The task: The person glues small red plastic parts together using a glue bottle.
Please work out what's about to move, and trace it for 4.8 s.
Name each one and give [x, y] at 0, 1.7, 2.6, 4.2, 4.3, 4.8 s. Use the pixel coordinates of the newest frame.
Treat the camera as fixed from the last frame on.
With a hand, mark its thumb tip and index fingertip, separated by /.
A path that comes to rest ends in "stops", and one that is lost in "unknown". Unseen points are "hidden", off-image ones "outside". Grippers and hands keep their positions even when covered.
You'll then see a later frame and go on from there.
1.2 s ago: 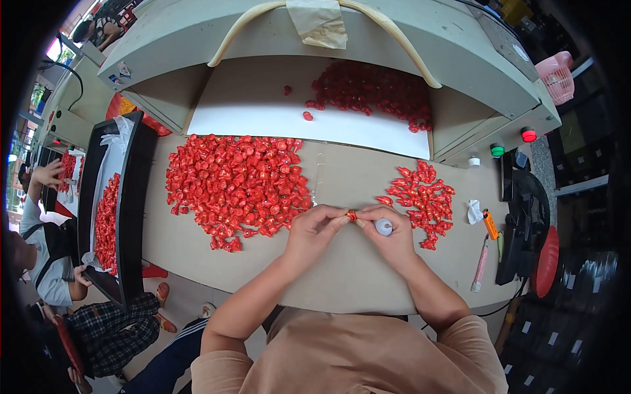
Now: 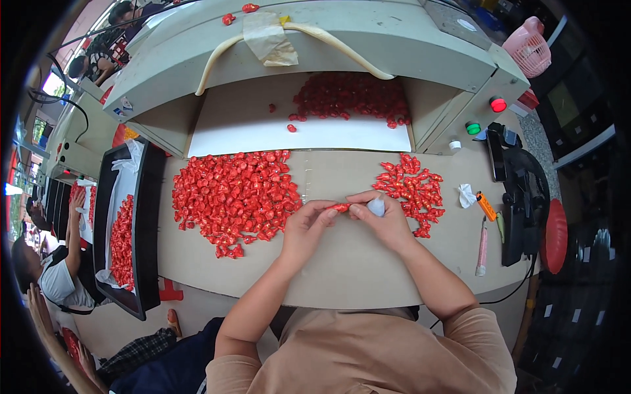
small white glue bottle: [376, 207] [372, 205] [371, 205] [382, 205] [384, 192] [391, 193]
round red plastic part: [338, 208] [340, 215] [341, 214] [335, 154] [324, 180] hidden
left hand: [332, 212]/[334, 205] [333, 217]/[338, 211] [334, 219]/[338, 212] [333, 145]/[333, 143] [317, 173]/[329, 172] [351, 214]/[347, 205]
right hand: [354, 210]/[350, 201] [352, 216]/[347, 212] [350, 216]/[347, 212] [368, 219]/[374, 204] [378, 201]/[374, 189] [397, 195]/[387, 187]

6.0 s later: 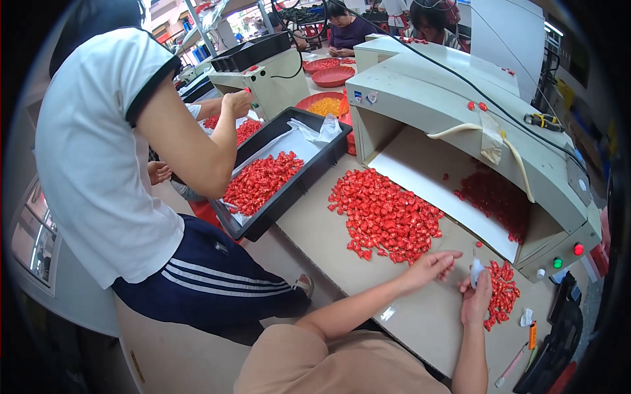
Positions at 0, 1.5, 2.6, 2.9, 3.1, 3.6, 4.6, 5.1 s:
small white glue bottle: [476, 272] [481, 289] [479, 288] [480, 288] [480, 288] [481, 289] [484, 285] [483, 249]
round red plastic part: hidden [449, 271] [450, 272] [450, 273] [450, 272] [450, 272] [449, 268] [444, 251]
left hand: [450, 259]/[458, 256] [444, 266]/[449, 268] [445, 268]/[451, 271] [445, 268]/[451, 270] [444, 268]/[451, 269] [443, 268]/[449, 266] [442, 265]/[448, 260] [438, 251]/[444, 250]
right hand: [487, 272]/[476, 268] [472, 287]/[481, 286] [469, 286]/[481, 285] [469, 287]/[482, 285] [469, 287]/[482, 285] [468, 287]/[483, 285] [475, 283]/[484, 283] [479, 252]/[481, 246]

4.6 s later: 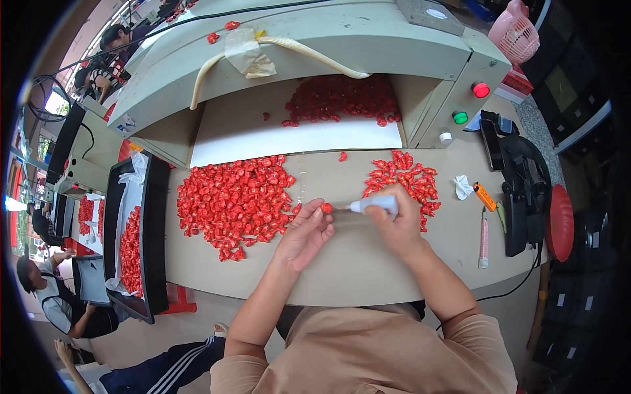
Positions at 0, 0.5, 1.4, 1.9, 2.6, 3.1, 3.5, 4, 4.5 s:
small white glue bottle: [376, 205] [354, 160] [377, 192] [370, 209] [370, 216] [371, 221] [368, 215] [373, 220] [378, 212]
round red plastic part: [326, 208] [305, 199] [331, 206] [331, 207] [337, 215] [339, 219] [334, 212] [342, 217] [345, 212]
pointed red plastic part: [342, 157] [343, 171] [343, 197] [336, 207] [337, 215] [339, 218] [337, 210] [343, 215] [349, 211]
left hand: [316, 212]/[321, 201] [298, 205]/[305, 197] [320, 212]/[330, 202] [322, 212]/[330, 202] [330, 219]/[334, 211] [333, 223]/[336, 217] [329, 217]/[333, 209] [333, 222]/[336, 215] [341, 216]/[344, 213]
right hand: [362, 210]/[375, 202] [351, 165]/[349, 159] [353, 199]/[350, 190] [345, 211]/[343, 204] [350, 219]/[348, 211] [351, 224]/[350, 218] [348, 215]/[346, 207] [351, 222]/[349, 214] [359, 215]/[358, 211]

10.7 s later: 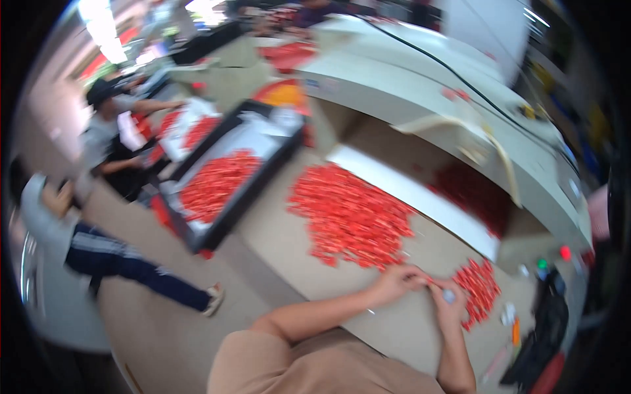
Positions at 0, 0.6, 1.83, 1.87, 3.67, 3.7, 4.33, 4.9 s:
left hand: [423, 281]/[425, 279] [417, 283]/[420, 279] [418, 281]/[423, 272] [418, 281]/[423, 272] [417, 281]/[424, 274] [418, 281]/[424, 273] [420, 280]/[423, 271] [345, 235]/[339, 226]

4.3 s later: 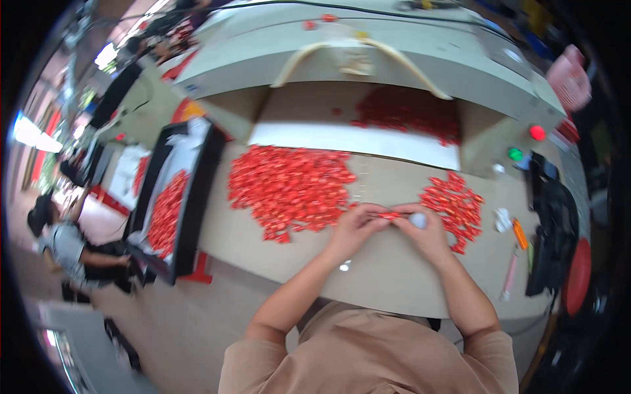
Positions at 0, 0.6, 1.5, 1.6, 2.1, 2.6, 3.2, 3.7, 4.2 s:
small white glue bottle: [418, 220] [426, 221] [401, 234] [410, 226] [419, 222] [411, 223] [415, 220] [427, 219] [429, 219]
heap of glued red plastic parts: [410, 112] [410, 112] [410, 112] [410, 112] [410, 112] [425, 121] [413, 113] stops
left hand: [383, 221]/[384, 211] [283, 208]/[275, 202] outside outside [376, 150]/[375, 118] [400, 118]/[390, 101] [350, 202]/[346, 196] [381, 214]/[380, 202] [388, 203]/[391, 206]
right hand: [398, 221]/[397, 211] [408, 221]/[406, 210] [380, 237]/[381, 227] [390, 227]/[391, 218] [402, 219]/[406, 209] [394, 223]/[398, 211] [399, 218]/[400, 211] [406, 219]/[413, 208] [410, 223]/[415, 212]

